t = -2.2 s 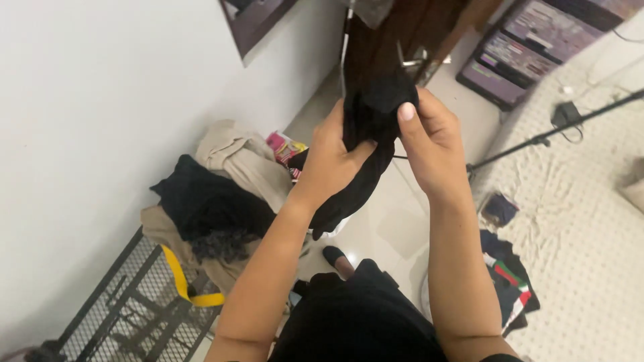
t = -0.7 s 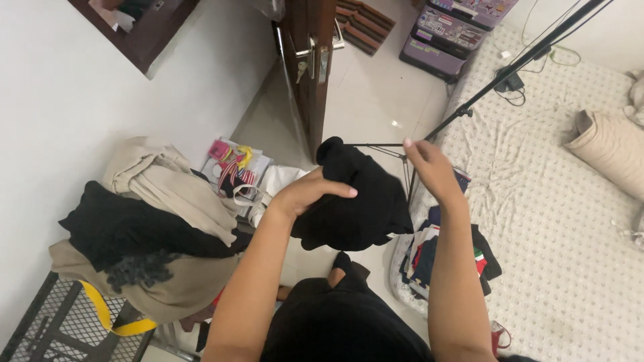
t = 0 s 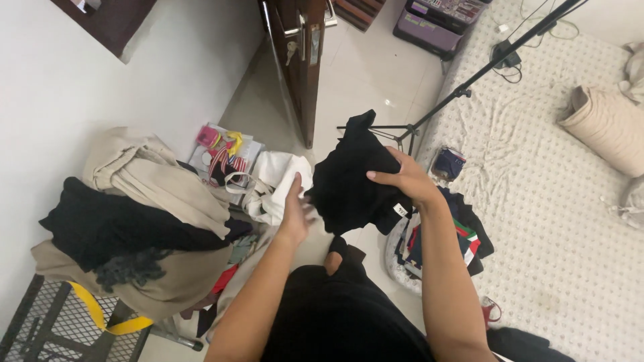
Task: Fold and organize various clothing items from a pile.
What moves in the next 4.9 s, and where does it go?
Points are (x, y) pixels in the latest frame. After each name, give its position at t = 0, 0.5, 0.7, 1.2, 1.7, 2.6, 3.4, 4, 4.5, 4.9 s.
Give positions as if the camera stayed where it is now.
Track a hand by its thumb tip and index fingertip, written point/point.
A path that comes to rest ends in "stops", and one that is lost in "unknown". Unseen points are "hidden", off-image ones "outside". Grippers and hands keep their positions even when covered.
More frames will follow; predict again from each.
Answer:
small black garment: (355, 181) (348, 194) (353, 207) (322, 224) stops
large black garment: (116, 225) (116, 225) (116, 225) (116, 225) (116, 225) (116, 225) (94, 258) outside outside outside
left hand: (296, 172)/(300, 177) (333, 198)/(344, 193) (337, 209)/(348, 206) (285, 229)/(288, 229) (255, 232)/(260, 223) (121, 319)/(122, 309) (162, 271)/(95, 278) outside outside outside
right hand: (369, 177)/(370, 154) (374, 189)/(374, 177) (376, 204)/(378, 191) (366, 206)/(373, 194) (332, 191)/(332, 181) (157, 257)/(155, 220) outside unknown

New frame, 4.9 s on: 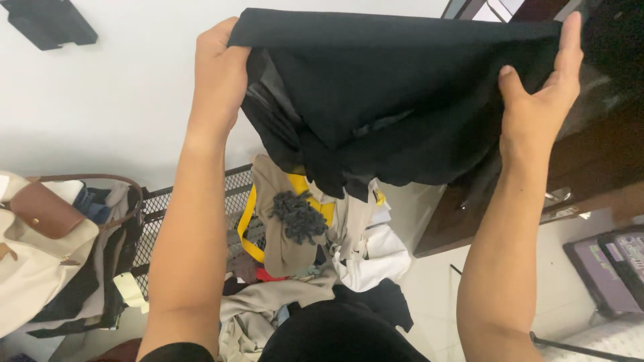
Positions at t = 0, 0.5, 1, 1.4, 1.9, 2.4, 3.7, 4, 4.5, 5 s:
large black garment: (387, 96) (314, 124) (292, 108) (326, 167) (341, 186) (436, 172) (414, 219) (447, 241) (419, 261) (431, 305)
left hand: (252, 28)/(268, 35) outside outside (291, 112)/(295, 96) (320, 186)/(289, 145) (331, 179)/(331, 166) (403, 246)/(400, 173) (402, 270)/(409, 254) (449, 254)/(457, 244) (474, 279)/(462, 255)
right hand: (504, 75)/(570, 18) (384, 125)/(393, 88) (377, 145)/(372, 138) (361, 159)/(354, 135) (374, 161)/(367, 155) (556, 143)/(549, 129) (424, 192)/(420, 179) (499, 209)/(494, 193) (464, 269)/(488, 228) (461, 289)/(459, 281)

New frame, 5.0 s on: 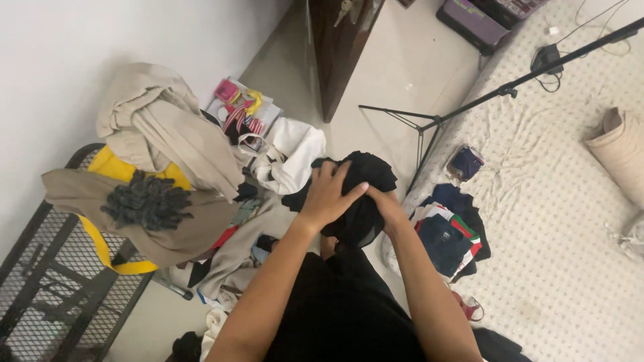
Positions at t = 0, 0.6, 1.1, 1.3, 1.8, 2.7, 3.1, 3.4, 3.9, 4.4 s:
large black garment: (360, 196) (317, 195) stops
dark gray shaggy cloth: (147, 202) (147, 202) (147, 202) (147, 202) (159, 223) (207, 187) (199, 176) (260, 198) (123, 188) (48, 295)
beige ribbed pants: (166, 121) (166, 121) (166, 121) (166, 121) (166, 121) (166, 121) (166, 121) (234, 123) (153, 273) (166, 311)
left hand: (363, 184)/(345, 161) (303, 195)/(294, 190) (231, 212)/(223, 203) (177, 239)/(166, 233) (151, 245)/(131, 246) (142, 233)/(141, 224) (156, 221)/(107, 226) (191, 164)/(147, 149) (120, 214)/(135, 179) (29, 349)/(43, 308)
right hand: (364, 188)/(361, 178) (366, 201)/(383, 189) (300, 169)/(301, 158) (226, 195)/(224, 179) (173, 226)/(174, 207) (193, 163)/(204, 149) (198, 139)/(197, 134) (248, 141)/(217, 120) (130, 133)/(114, 137) (74, 240)/(86, 224)

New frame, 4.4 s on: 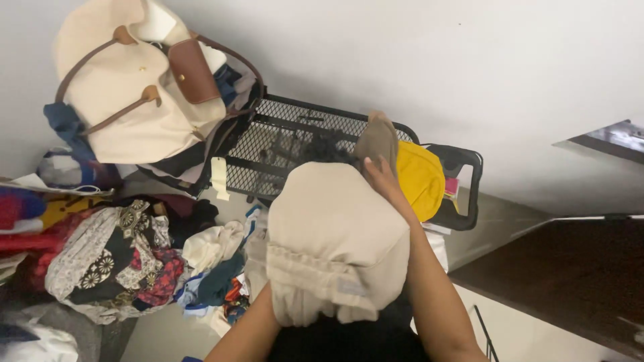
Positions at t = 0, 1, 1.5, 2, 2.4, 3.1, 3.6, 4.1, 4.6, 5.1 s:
beige ribbed pants: (337, 241) (507, 314) outside (555, 354) outside (515, 322) (533, 333) (552, 338) (555, 332) (620, 340)
left hand: (339, 182)/(353, 173) (465, 299)/(527, 290) (536, 308)/(567, 315) (564, 291)/(578, 299) (564, 318)/(581, 326) (519, 271)/(538, 279) (515, 273)/(522, 276) (549, 290)/(544, 267) outside outside
right hand: (373, 160)/(375, 158) outside outside outside outside outside outside outside outside outside

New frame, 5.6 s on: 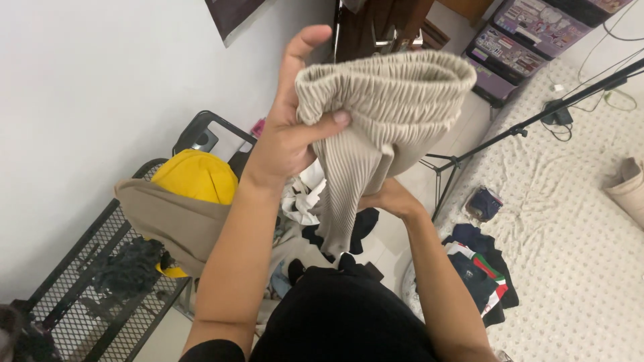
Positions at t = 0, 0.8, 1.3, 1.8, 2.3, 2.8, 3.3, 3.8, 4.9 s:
beige ribbed pants: (372, 126) (370, 210) (315, 262) (331, 258) (345, 260) (320, 237) stops
taupe cloth: (179, 223) (179, 223) (179, 223) (179, 223) (179, 223) (179, 223) (179, 223) (179, 223) (131, 253)
left hand: (350, 121)/(324, 33) (318, 206)/(346, 208) (329, 229)/(332, 225) (294, 224)/(285, 221) (336, 254)/(344, 251) (314, 242)/(306, 241) (299, 254)/(290, 253) (200, 284)/(186, 285) (166, 277)/(157, 260)
right hand: (355, 206)/(351, 177) (408, 138)/(397, 141) (329, 256)/(330, 207) (350, 247)/(349, 229) (359, 244)/(362, 228) (372, 218)/(380, 205) (362, 211)/(364, 202) (250, 243)/(246, 232) (136, 272)/(130, 272)

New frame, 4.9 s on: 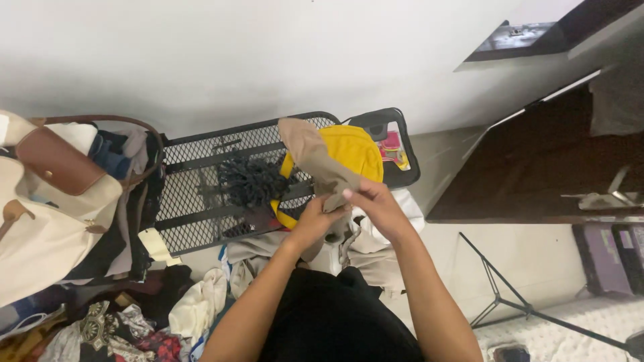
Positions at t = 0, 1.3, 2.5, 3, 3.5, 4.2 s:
taupe cloth: (324, 171) (427, 240) (415, 269) (403, 285) (415, 269) (391, 298)
left hand: (346, 210)/(341, 191) (392, 239)/(391, 215) (477, 265)/(480, 258) (417, 240)/(428, 253) (414, 293)/(421, 267) (402, 283)/(408, 290)
right hand: (349, 192)/(339, 188) (519, 270)/(525, 261) (437, 292)/(418, 281) (444, 271)/(433, 260) (440, 288)/(439, 271) (431, 295)/(433, 296)

